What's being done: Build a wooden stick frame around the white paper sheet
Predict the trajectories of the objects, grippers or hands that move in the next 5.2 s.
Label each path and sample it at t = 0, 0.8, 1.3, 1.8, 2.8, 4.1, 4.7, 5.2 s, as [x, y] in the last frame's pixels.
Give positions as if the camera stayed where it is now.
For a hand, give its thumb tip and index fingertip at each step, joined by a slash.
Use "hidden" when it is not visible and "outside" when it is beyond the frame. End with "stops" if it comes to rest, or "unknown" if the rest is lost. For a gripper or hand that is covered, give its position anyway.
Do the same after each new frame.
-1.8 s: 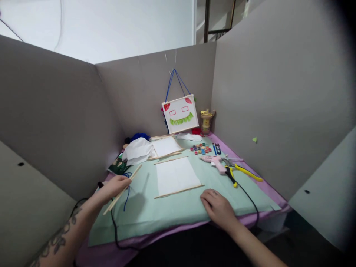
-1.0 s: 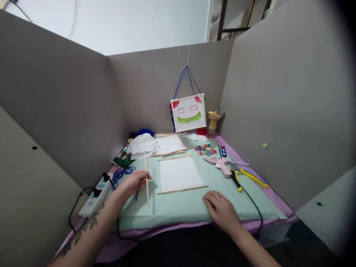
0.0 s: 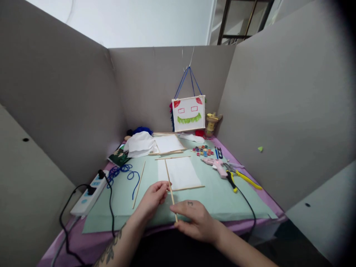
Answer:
thin wooden stick: [171, 191] [163, 177] [162, 178] stops
yellow and black pruning shears: [235, 175] [235, 175] [235, 175] [235, 175] [235, 175] [234, 173] [234, 171] [256, 176]
left hand: [168, 185]/[170, 185] [156, 192]/[161, 192] [155, 193]/[161, 194] [154, 192]/[159, 192] [155, 191]/[160, 189] [155, 190]/[159, 185] stops
right hand: [177, 225]/[170, 209] [167, 200]/[160, 193] [165, 200]/[159, 192] [163, 201]/[160, 191] [161, 202]/[164, 193] [245, 179]/[242, 175] [247, 172]/[244, 169] [260, 164]/[256, 164]

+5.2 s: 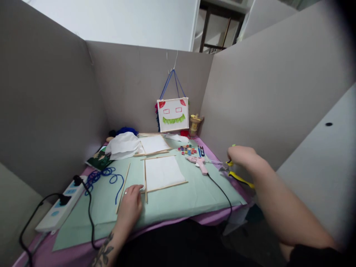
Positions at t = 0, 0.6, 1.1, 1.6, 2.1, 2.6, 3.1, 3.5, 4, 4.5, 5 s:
thin wooden stick: [146, 182] [146, 182] [146, 182] [145, 182] [146, 182] [145, 180] [145, 181] [145, 180] [145, 180] [143, 173] [166, 161]
yellow and black pruning shears: [230, 171] [180, 179] [179, 187] [173, 180] [171, 183] [166, 179] [162, 182] [160, 182] [159, 183] [159, 181] [166, 192]
left hand: [139, 193]/[144, 187] [169, 214]/[175, 218] [178, 219]/[179, 227] [144, 206]/[143, 209] [148, 201]/[145, 207] [147, 201]/[145, 206] [147, 201]/[144, 206] [147, 200]/[144, 205] [146, 201]/[144, 206] [138, 197]/[140, 202] [148, 184]/[150, 188]
right hand: [234, 161]/[230, 160] [188, 185]/[185, 181] [171, 216]/[177, 182] [176, 198]/[171, 176] [184, 191]/[172, 182] [173, 186]/[173, 183] [170, 188]/[171, 186] [167, 188]/[168, 186] [168, 190]/[167, 187] [170, 191]/[168, 186] [170, 209]/[166, 198]

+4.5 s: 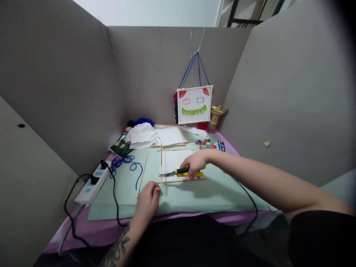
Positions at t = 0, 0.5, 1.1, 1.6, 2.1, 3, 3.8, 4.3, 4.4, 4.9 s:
thin wooden stick: [161, 163] [185, 153] [202, 153] [207, 157] [200, 156] [201, 156] [200, 155] hidden hidden hidden
yellow and black pruning shears: [178, 173] [186, 184] [194, 183] [199, 184] [195, 182] [195, 182] [195, 183] [196, 184] [201, 179] [295, 188]
left hand: [157, 185]/[159, 190] [167, 175]/[169, 179] [178, 168]/[179, 169] [181, 172]/[184, 171] [182, 169]/[181, 172] [183, 168]/[183, 172] [183, 170]/[184, 174] [176, 170]/[178, 173] [170, 168]/[171, 169] [179, 171]/[182, 169]
right hand: [190, 184]/[186, 179] [190, 202]/[185, 190] [195, 198]/[190, 186] [198, 200]/[194, 187] [196, 201]/[193, 188] [198, 202]/[193, 188] [198, 203]/[195, 191] [194, 196]/[195, 187] [196, 197]/[195, 185] [278, 199]/[272, 174]

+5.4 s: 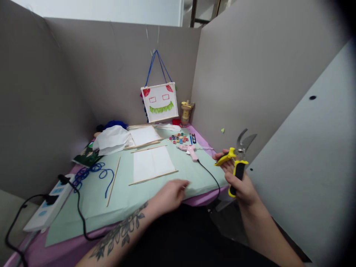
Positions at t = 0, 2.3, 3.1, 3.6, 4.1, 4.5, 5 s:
thin wooden stick: hidden hidden [123, 175] [67, 154] [99, 153] [110, 154] [95, 153]
thin wooden stick: [113, 181] hidden [115, 174] [81, 164] [95, 157] [103, 156] [93, 152]
yellow and black pruning shears: [236, 159] hidden [206, 169] stops
loose blue yarn: [93, 171] [93, 171] [93, 171] [91, 168] [78, 181] [76, 179] [73, 177]
left hand: [184, 191]/[191, 185] [168, 136]/[166, 135] [119, 179]/[115, 180] [87, 159]/[89, 164] [106, 163]/[107, 162] [105, 168]/[102, 167] [105, 159]/[109, 157]

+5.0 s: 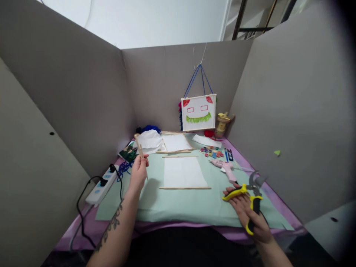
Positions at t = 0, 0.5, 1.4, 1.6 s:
thin wooden stick: [140, 151] [143, 159] [147, 166] [148, 167]
thin wooden stick: [139, 150] [142, 156] [146, 164] [147, 164]
left hand: [147, 158]/[149, 157] [148, 170]/[149, 168] [154, 172]/[153, 170] [154, 172]/[152, 170]

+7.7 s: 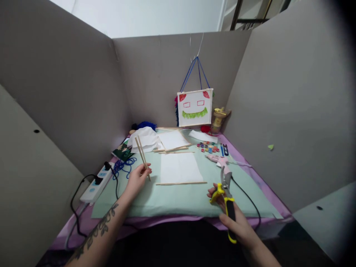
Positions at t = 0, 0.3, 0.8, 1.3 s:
thin wooden stick: [144, 158] [144, 165] [161, 176] [147, 163]
thin wooden stick: [142, 158] [143, 163] [160, 174] [146, 161]
yellow and black pruning shears: [225, 195] [207, 184] [222, 181] [222, 181]
left hand: [150, 169]/[150, 165] [149, 172]/[147, 167] [167, 183]/[165, 177] [154, 172]/[153, 170]
right hand: [220, 211]/[216, 186] [206, 197]/[211, 178] [218, 183]/[227, 175] [219, 184]/[228, 175]

